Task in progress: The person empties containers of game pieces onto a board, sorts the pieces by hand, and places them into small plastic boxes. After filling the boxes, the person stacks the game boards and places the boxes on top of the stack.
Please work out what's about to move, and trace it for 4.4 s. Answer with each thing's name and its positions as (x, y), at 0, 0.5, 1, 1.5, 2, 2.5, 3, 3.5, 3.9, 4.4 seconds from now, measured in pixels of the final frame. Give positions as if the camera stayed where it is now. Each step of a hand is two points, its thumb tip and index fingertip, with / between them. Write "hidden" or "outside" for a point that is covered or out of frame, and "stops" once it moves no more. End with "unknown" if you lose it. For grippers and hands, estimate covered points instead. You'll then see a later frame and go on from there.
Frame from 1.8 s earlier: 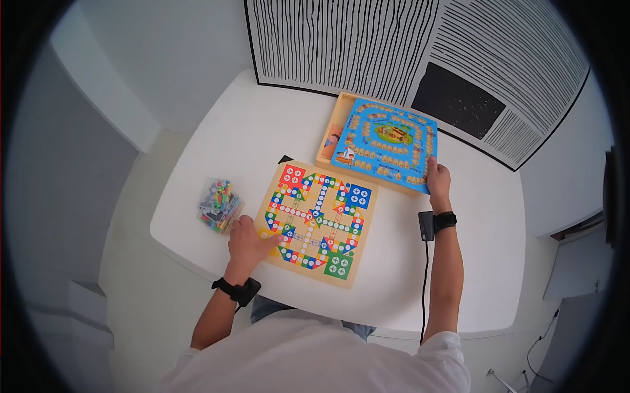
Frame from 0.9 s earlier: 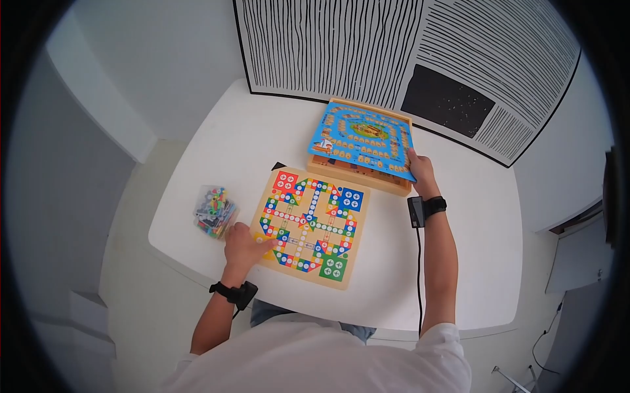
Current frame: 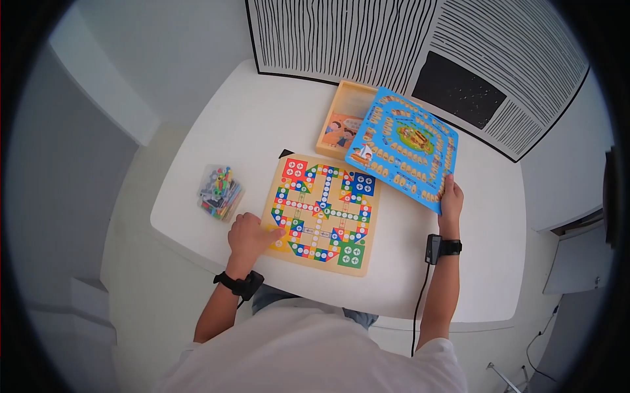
blue treasure game board: (407, 146) (457, 186) (464, 208) (459, 209) (453, 205) stops
wooden ludo and go board: (321, 209) (322, 208) (322, 209) (319, 207) (322, 211) (327, 217) (334, 219) (338, 224) (363, 222) (338, 180)
black triangular corner protector: (285, 152) (285, 152) (285, 152) (285, 152) (288, 156) (284, 168) (280, 180) (273, 148) stops
left hand: (282, 234)/(257, 227) (279, 236)/(259, 229) (281, 157)/(275, 148) (281, 153)/(281, 148) (286, 157)/(284, 151) (289, 162)/(282, 158) (291, 169)/(286, 175) (276, 143)/(277, 148) (268, 142)/(261, 137) (275, 185)/(285, 179)
right hand: (451, 173)/(438, 178) (474, 227)/(463, 226) (478, 246)/(470, 256) (476, 246)/(480, 260) (398, 206)/(408, 205) (356, 193)/(380, 181) (358, 190)/(382, 186) (378, 189)/(383, 202) (395, 201)/(388, 210) (389, 173)/(380, 180)

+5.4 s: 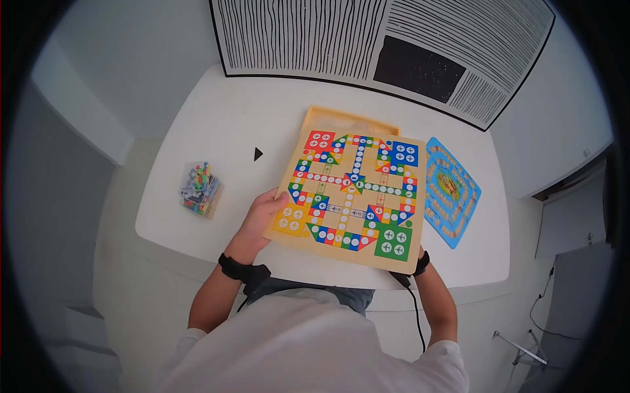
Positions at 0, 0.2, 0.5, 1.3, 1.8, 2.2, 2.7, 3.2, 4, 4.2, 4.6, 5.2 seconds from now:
wooden box tray: (349, 147) (344, 161) (344, 170) (348, 173) stops
left hand: (285, 191)/(299, 189) (301, 183)/(313, 182) (306, 182)/(316, 182) (310, 181)/(317, 179) (306, 185)/(311, 186) (302, 183)/(293, 203) (295, 182)/(284, 201) (294, 186)/(284, 197) (304, 138)/(304, 127) (307, 123)/(309, 115) (310, 122)/(316, 121) (308, 123)/(314, 120)
right hand: (370, 222)/(370, 205) (370, 246)/(371, 231) (382, 245)/(379, 234) (401, 224)/(394, 213) (401, 225)/(394, 214) (400, 225)/(394, 214) (400, 225)/(394, 214) (399, 226)/(395, 214) (402, 219)/(394, 213) stops

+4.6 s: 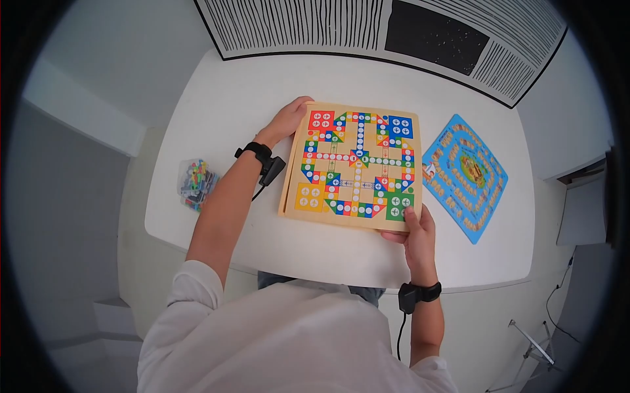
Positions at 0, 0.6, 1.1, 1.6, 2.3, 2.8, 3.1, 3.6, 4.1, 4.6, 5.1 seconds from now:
wooden ludo and go board: (358, 159) (359, 159) (359, 159) (360, 160) (360, 160) (359, 160) (360, 161) (363, 157) (292, 161) (287, 154) (266, 132)
left hand: (305, 105)/(313, 103) (304, 106)/(311, 103) (308, 105)/(310, 102) (307, 103)/(310, 101) (307, 104)/(310, 101) (306, 103)/(310, 101) (303, 103)/(307, 100) (302, 105)/(304, 101) (227, 189)/(242, 148) (179, 195)/(213, 161) (195, 178)/(210, 153)
right hand: (410, 205)/(402, 199) (409, 206)/(403, 201) (399, 211)/(418, 202) (373, 230)/(420, 195) (372, 230)/(420, 195) (377, 229)/(423, 200) (408, 216)/(410, 213) (414, 222)/(414, 220) (355, 271)/(352, 266) (355, 252)/(354, 251) (373, 226)/(378, 209)

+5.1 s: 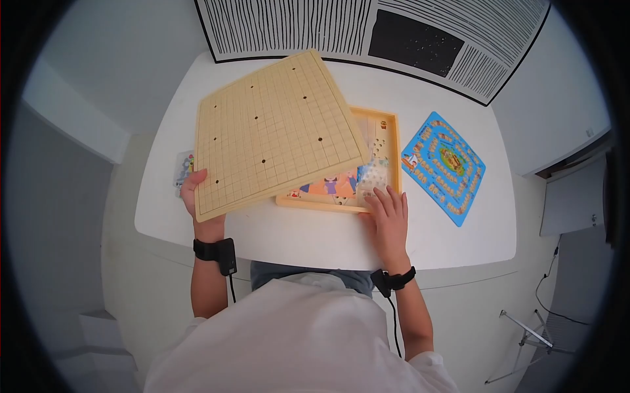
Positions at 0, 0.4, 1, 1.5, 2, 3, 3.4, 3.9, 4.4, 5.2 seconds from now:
blue treasure game board: (445, 165) (445, 165) (446, 164) (447, 167) (446, 177) (443, 151) (373, 87) (356, 88) (361, 58) (360, 57)
wooden ludo and go board: (266, 128) (266, 132) (307, 115) (351, 78) (352, 83) (349, 82) (317, 83) (306, 79) hidden hidden
wooden box tray: (344, 158) (342, 128) (350, 107) stops
left hand: (199, 172)/(211, 148) (209, 176)/(217, 153) (266, 125)/(272, 119) (322, 74)/(324, 75) (315, 79)/(316, 79) (314, 80)/(317, 82) (310, 78)/(314, 79) (307, 81)/(311, 78) (316, 52)/(315, 50) (316, 52)/(310, 47)
right hand: (364, 213)/(370, 197) (370, 173)/(381, 153) (432, 197)/(449, 182) (439, 201)/(451, 187) (459, 219)/(468, 230) (473, 197)/(469, 198) (423, 114)/(419, 120) (395, 111)/(413, 115) (390, 89)/(407, 82) (390, 67)/(406, 59)

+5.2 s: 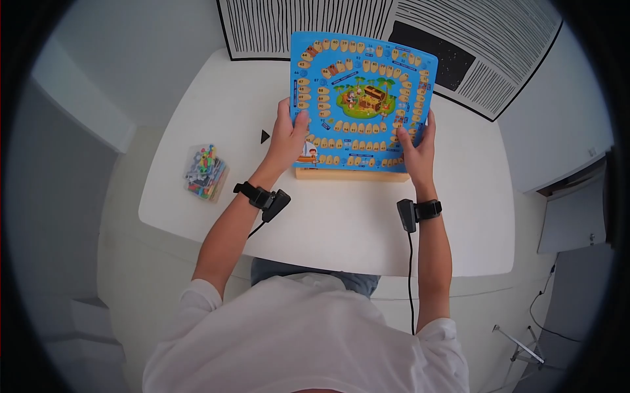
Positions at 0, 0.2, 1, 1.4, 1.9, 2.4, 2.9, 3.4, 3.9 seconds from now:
blue treasure game board: (362, 104) (355, 115) (348, 128) (347, 128) (348, 130) (348, 126) (347, 121) stops
wooden box tray: (351, 147) (351, 147) (351, 147) (351, 147) (348, 136) (346, 133) (344, 128) stops
left hand: (305, 111)/(298, 99) (303, 113)/(300, 105) (307, 129)/(307, 119) (303, 131)/(298, 117) (305, 130)/(298, 115) (305, 140)/(292, 124) (301, 131)/(293, 115) (290, 126)/(287, 113) (296, 151)/(287, 135)
right hand: (400, 128)/(420, 111) (394, 128)/(410, 121) (383, 132)/(396, 130) (392, 131)/(398, 125) (394, 137)/(398, 126) (400, 149)/(405, 135) (386, 153)/(400, 139) (392, 148)/(399, 136) (394, 150)/(400, 139)

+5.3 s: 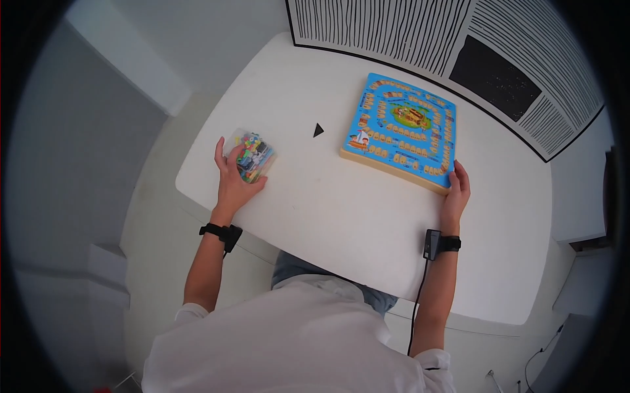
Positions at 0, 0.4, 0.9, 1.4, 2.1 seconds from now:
stack of clear plastic boxes of game pieces: (251, 157) (256, 155) (319, 108) (418, 94) (423, 102)
left hand: (262, 178)/(242, 144) (261, 175)/(247, 142) (323, 130)/(301, 89) (420, 115)/(419, 81) (414, 144)/(403, 85)
right hand: (453, 172)/(455, 161) (452, 173)/(455, 161) (451, 172)/(453, 160) (450, 171)/(453, 161) (422, 188)/(456, 159)

